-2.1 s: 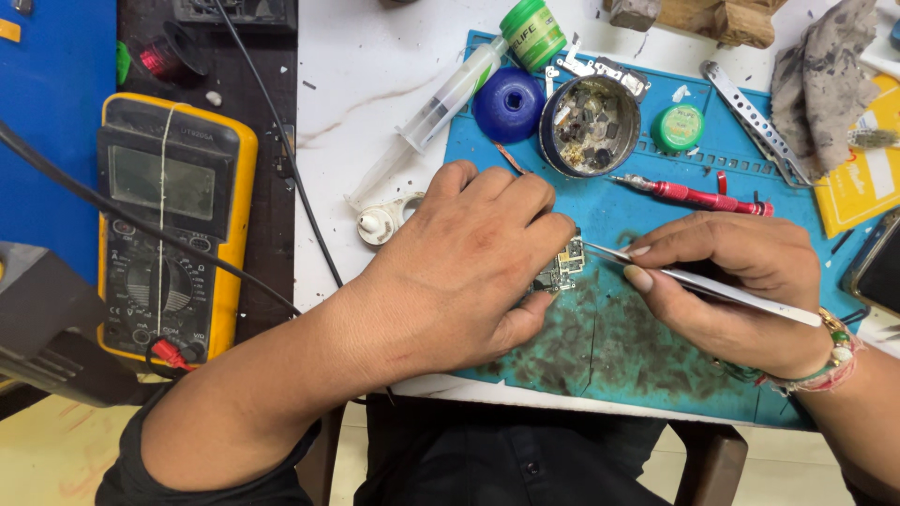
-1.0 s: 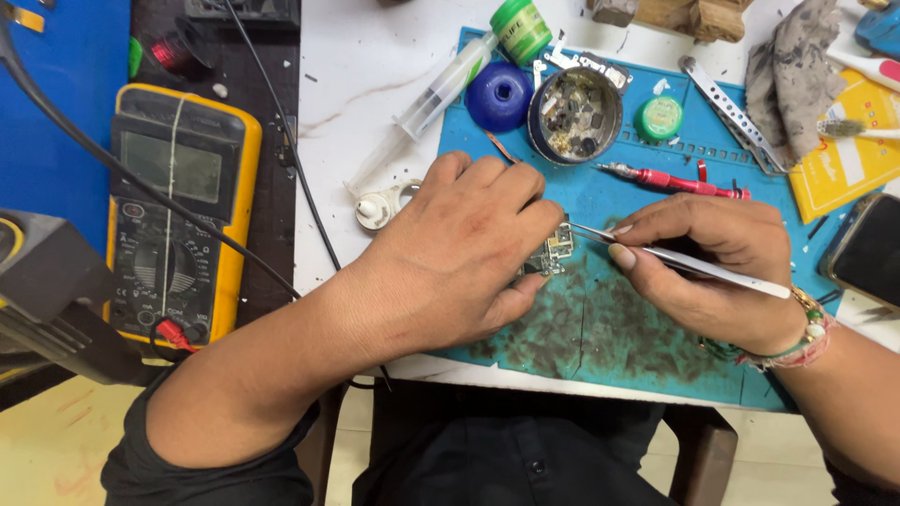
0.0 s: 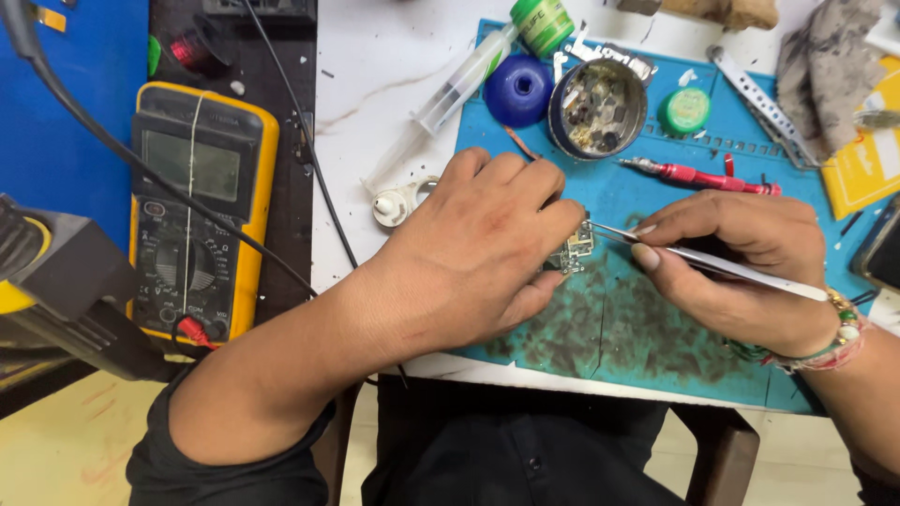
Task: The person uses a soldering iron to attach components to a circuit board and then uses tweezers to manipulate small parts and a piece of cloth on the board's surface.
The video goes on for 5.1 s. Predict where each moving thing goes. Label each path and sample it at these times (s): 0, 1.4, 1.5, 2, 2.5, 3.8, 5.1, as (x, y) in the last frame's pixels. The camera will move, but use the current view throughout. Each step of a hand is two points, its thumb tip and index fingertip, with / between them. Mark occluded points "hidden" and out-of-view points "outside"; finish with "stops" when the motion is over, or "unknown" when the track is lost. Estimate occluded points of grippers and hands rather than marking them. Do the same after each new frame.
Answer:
silver metal tweezers: (709, 260) (713, 274) (714, 275) (711, 278) (697, 279) stops
left hand: (550, 286)/(560, 233) (522, 279)/(593, 196) (542, 283)/(574, 184) (544, 280)/(549, 196) (532, 279)/(562, 199) (530, 279)/(561, 199) (540, 288)/(553, 234)
right hand: (643, 252)/(653, 239) (649, 260)/(658, 252) (650, 260)/(658, 250) (645, 266)/(653, 255) (636, 277)/(639, 264) (633, 280)/(634, 266) (638, 273)/(641, 255)

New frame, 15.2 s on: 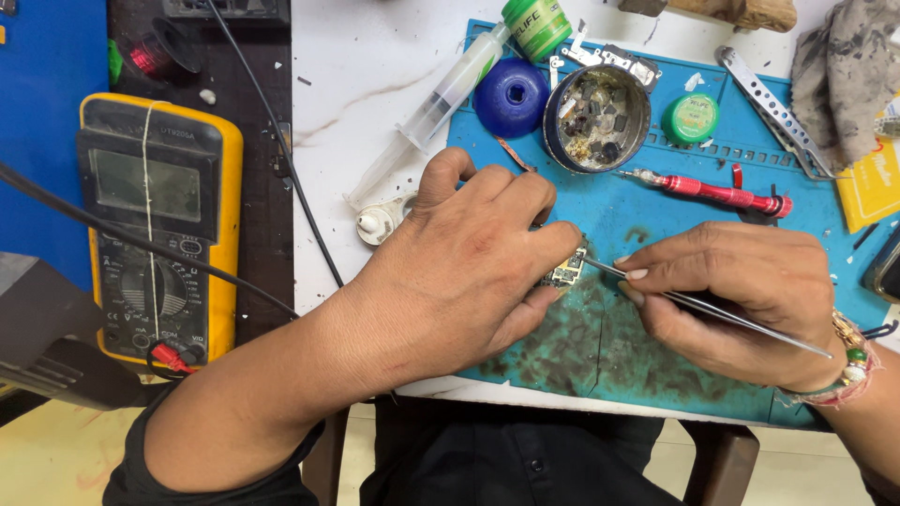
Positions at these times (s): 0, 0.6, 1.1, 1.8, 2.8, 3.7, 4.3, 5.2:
silver metal tweezers: (706, 306) (705, 306) (701, 303) (736, 285) (725, 287) (712, 286) stops
left hand: (547, 304)/(558, 252) (545, 303)/(555, 254) (547, 304)/(557, 252) (548, 300)/(558, 252) (550, 307)/(562, 216) stops
right hand: (642, 296)/(639, 276) (642, 298)/(636, 277) (641, 295)/(638, 274) (663, 261)/(679, 241) (646, 275)/(660, 248) (648, 276)/(649, 251) stops

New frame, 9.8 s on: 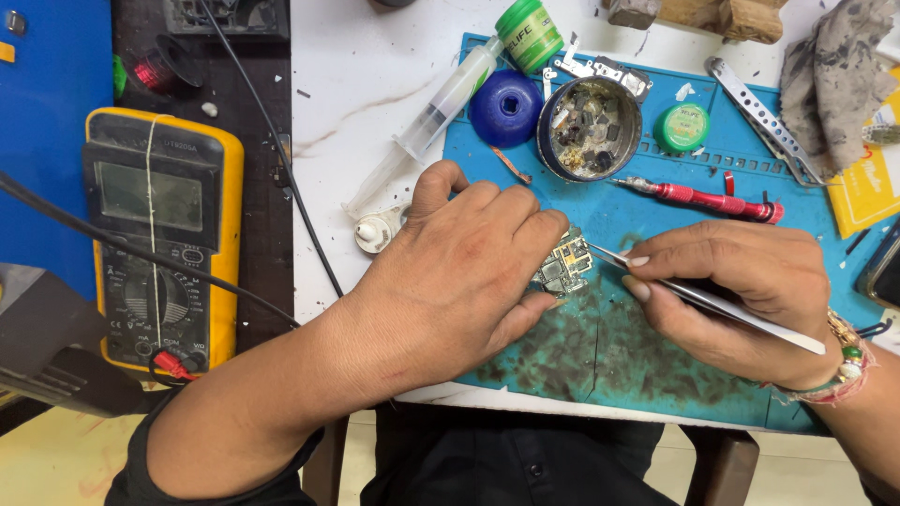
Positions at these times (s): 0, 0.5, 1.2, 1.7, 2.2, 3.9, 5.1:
silver metal tweezers: (705, 297) (704, 296) (707, 299) (695, 281) (688, 245) stops
small phone circuit board: (561, 266) (561, 266) (560, 265) (563, 269) (558, 288) (571, 325) (555, 276)
left hand: (549, 313)/(557, 226) (550, 314)/(557, 227) (549, 312)/(556, 225) (547, 315)/(559, 228) (536, 325)/(563, 243) outside (528, 327)/(540, 251)
right hand: (643, 288)/(640, 261) (642, 286)/(640, 261) (647, 287)/(646, 265) (659, 265)/(682, 225) outside (343, 94)/(361, 104) (695, 329)/(715, 311)

